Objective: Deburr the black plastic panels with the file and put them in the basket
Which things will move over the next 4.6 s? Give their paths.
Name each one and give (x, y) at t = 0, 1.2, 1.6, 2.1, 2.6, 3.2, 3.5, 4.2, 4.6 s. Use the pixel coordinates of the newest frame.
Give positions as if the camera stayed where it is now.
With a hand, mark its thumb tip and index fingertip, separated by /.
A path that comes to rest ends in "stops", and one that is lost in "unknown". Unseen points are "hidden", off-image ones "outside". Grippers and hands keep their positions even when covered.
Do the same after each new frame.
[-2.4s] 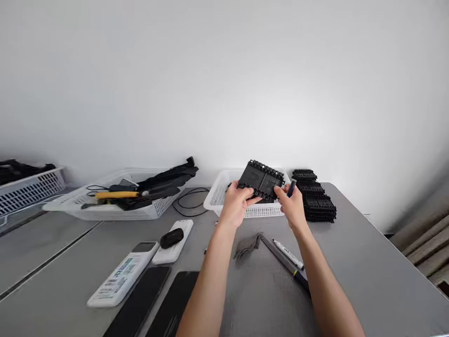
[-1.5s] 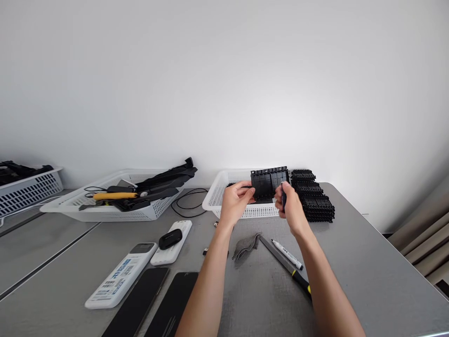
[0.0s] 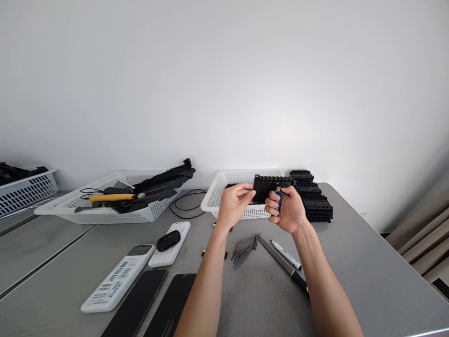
black plastic panel: (272, 186) (279, 186) (260, 177) (269, 193) (269, 188) (272, 187) (271, 187) (265, 186) (254, 179)
blue lighter: (280, 198) (271, 201) (297, 186) (296, 187) (275, 202) (273, 204) (277, 201) (279, 198) (284, 201)
left hand: (257, 192)/(256, 190) (261, 192)/(262, 190) (253, 190)/(244, 183) (261, 190)/(258, 183) (261, 193)/(260, 188) (262, 194)/(264, 188) (262, 194)/(263, 188) (259, 190)/(258, 187) (246, 181)/(246, 174)
right hand: (280, 190)/(281, 199) (271, 188)/(270, 204) (280, 183)/(291, 188) (281, 185)/(289, 189) (272, 190)/(273, 202) (271, 196)/(271, 204) (277, 191)/(275, 201) (279, 182)/(276, 198) (280, 182)/(281, 195)

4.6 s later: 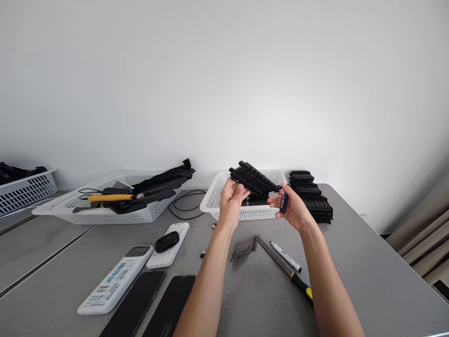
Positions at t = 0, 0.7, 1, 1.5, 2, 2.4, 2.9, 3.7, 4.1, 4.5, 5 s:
black plastic panel: (254, 180) (273, 182) (272, 181) (263, 173) (277, 181) (279, 182) (268, 178) (267, 177) (261, 174) (269, 194) (264, 228)
blue lighter: (283, 201) (312, 191) (311, 190) (282, 199) (266, 209) (267, 207) (278, 202) (278, 200) (281, 197) (285, 239) (293, 248)
left hand: (245, 181)/(246, 174) (262, 190)/(260, 181) (258, 190)/(257, 180) (252, 185)/(247, 177) (261, 190)/(258, 185) (261, 192)/(259, 184) (254, 187)/(249, 180) (252, 187)/(248, 180) (249, 185)/(243, 181) (248, 203)/(252, 207) (247, 230)/(249, 235)
right hand: (280, 183)/(281, 195) (293, 183)/(305, 192) (291, 185)/(304, 192) (284, 184)/(279, 198) (265, 199)/(265, 208) (266, 199)/(266, 206) (278, 190)/(278, 202) (278, 187)/(275, 200) (278, 200)/(282, 204) (282, 244)/(287, 244) (288, 223)/(282, 228)

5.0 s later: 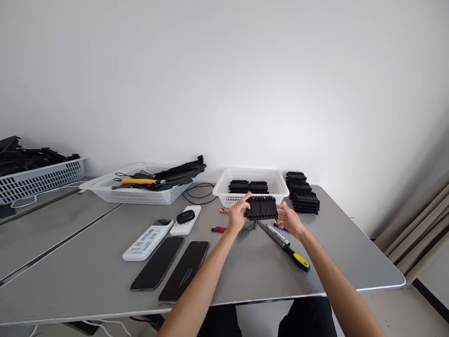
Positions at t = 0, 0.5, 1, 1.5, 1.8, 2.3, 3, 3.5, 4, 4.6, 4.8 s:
black plastic panel: (262, 208) (268, 213) (260, 215) (249, 206) (254, 211) (259, 217) (260, 217) (260, 218) stops
metal file with black and yellow handle: (283, 245) (283, 245) (283, 243) (297, 233) (285, 197) (270, 220) (272, 218) (275, 218) (282, 212) (276, 217) (283, 213)
left hand: (249, 209)/(250, 212) (255, 212)/(256, 202) (255, 212)/(249, 208) (245, 206)/(239, 205) (249, 210)/(243, 208) (255, 214)/(250, 209) (256, 215)/(251, 212) (255, 215)/(250, 212) (253, 214)/(248, 211) stops
right hand: (280, 205)/(276, 211) (276, 211)/(282, 219) (285, 249)/(287, 243) (296, 233)/(294, 234) (286, 198)/(285, 207) (268, 216)/(278, 223) (270, 215)/(280, 223) (273, 215)/(283, 223) (279, 210)/(289, 220) (275, 213)/(285, 222) (279, 211)/(289, 221)

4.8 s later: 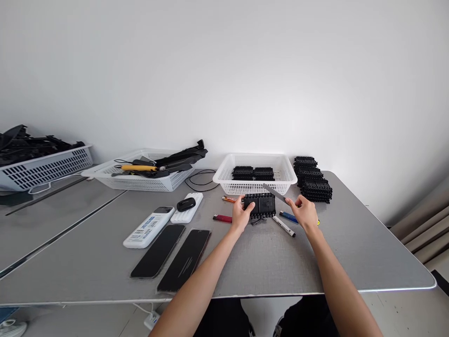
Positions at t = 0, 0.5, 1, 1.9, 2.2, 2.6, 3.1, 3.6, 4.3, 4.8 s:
black plastic panel: (260, 206) (261, 207) (263, 208) (267, 211) (266, 212) (268, 212) (262, 202) (264, 211) (262, 208) (256, 205)
metal file with black and yellow handle: (289, 202) (278, 208) (271, 211) (288, 199) (285, 200) (287, 199) (282, 205) (286, 200) (269, 212) (279, 203)
left hand: (255, 203)/(249, 198) (256, 204)/(251, 199) (258, 205)/(253, 201) (263, 208)/(258, 202) (261, 204)/(256, 202) (257, 199)/(260, 201) (249, 197)/(251, 199) (266, 206)/(263, 201) (261, 204)/(257, 201) (257, 203)/(251, 201)
right hand: (285, 200)/(296, 210) (276, 205)/(288, 214) (271, 207)/(282, 215) (278, 203)/(284, 201) (278, 203)/(282, 210) (280, 202)/(284, 207) (274, 208)/(278, 210) (279, 199)/(280, 207) (267, 208)/(271, 227) (279, 202)/(281, 218)

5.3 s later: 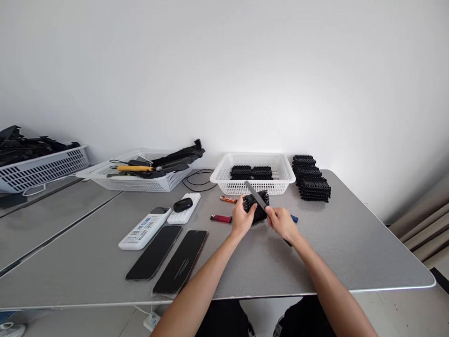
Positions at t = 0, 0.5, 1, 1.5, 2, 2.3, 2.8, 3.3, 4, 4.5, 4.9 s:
metal file with black and yellow handle: (267, 211) (266, 212) (267, 213) (274, 205) (280, 206) (282, 206) (289, 194) (275, 208) (277, 207) (279, 208) (281, 206)
left hand: (256, 203)/(251, 201) (257, 203)/(252, 199) (256, 203)/(251, 201) (253, 202)/(248, 199) (252, 201)/(242, 193) (253, 201)/(243, 200) (257, 203)/(250, 196) (256, 203)/(250, 196) stops
right hand: (266, 206)/(271, 226) (264, 207)/(270, 228) (266, 207)/(273, 228) (273, 203)/(278, 222) (270, 206)/(275, 214) (270, 206)/(275, 210) (290, 195)/(286, 198) (272, 206)/(281, 213) (274, 205)/(282, 212) (275, 205)/(283, 212) (278, 204)/(286, 211)

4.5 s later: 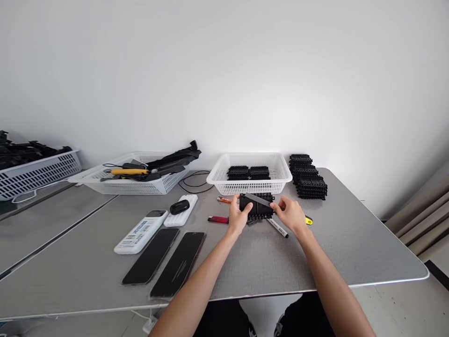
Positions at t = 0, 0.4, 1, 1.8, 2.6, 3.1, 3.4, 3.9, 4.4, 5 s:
black plastic panel: (257, 207) (256, 206) (253, 204) (255, 206) (257, 207) (261, 209) (261, 212) (259, 205) (266, 207) (258, 210)
metal file with black and yellow handle: (276, 207) (278, 206) (285, 202) (279, 205) (286, 197) (284, 200) (284, 201) (285, 202) (290, 199) (273, 209)
left hand: (253, 203)/(245, 197) (251, 202)/(244, 196) (249, 201)/(241, 195) (252, 203)/(244, 196) (252, 203)/(245, 197) (258, 206)/(252, 200) (258, 205)/(253, 201) (247, 198)/(248, 199) (260, 206)/(257, 200) (258, 205)/(253, 200)
right hand: (273, 204)/(281, 211) (275, 203)/(284, 210) (279, 199)/(289, 207) (277, 201)/(287, 208) (283, 195)/(288, 202) (274, 201)/(278, 201) (275, 203)/(275, 206) (275, 200)/(275, 199) (278, 196)/(279, 203) (269, 203)/(272, 217)

